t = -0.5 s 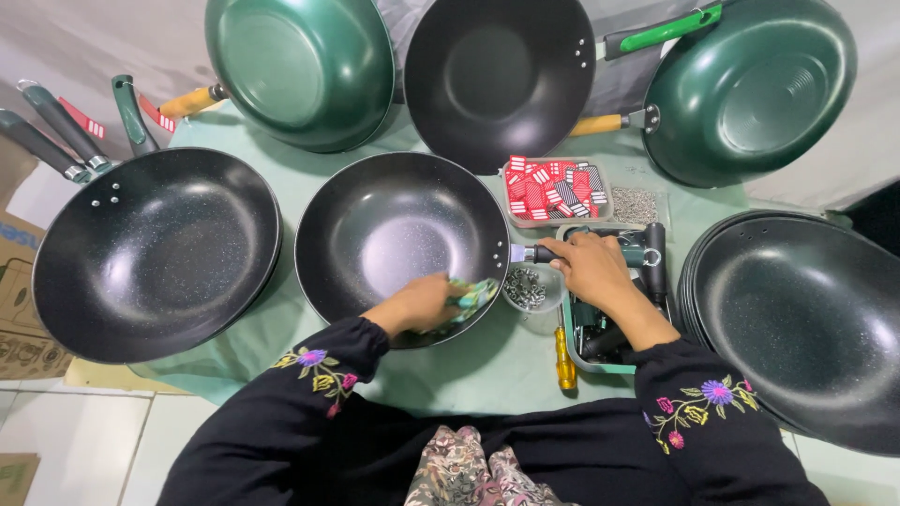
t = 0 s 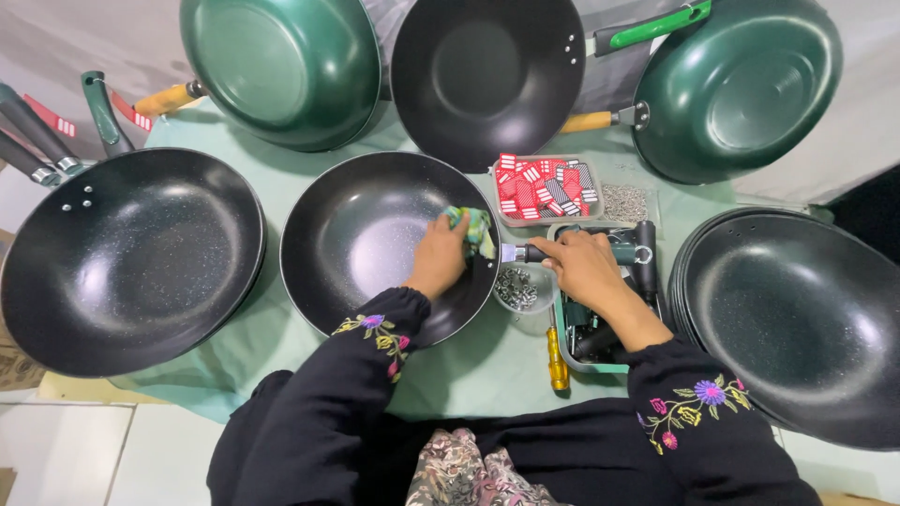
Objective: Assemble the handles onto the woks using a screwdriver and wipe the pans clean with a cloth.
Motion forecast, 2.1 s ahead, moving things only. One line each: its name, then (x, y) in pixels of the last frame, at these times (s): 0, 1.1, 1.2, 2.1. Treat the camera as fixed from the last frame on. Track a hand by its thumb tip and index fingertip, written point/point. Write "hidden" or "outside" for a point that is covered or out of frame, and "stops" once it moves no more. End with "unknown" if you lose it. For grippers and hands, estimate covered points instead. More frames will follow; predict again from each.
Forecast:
green and yellow patterned cloth: (472, 228) (430, 293) (442, 286) (377, 238)
left hand: (462, 245)/(466, 218) (410, 297)/(407, 293) (425, 293)/(429, 284) (367, 236)/(367, 237)

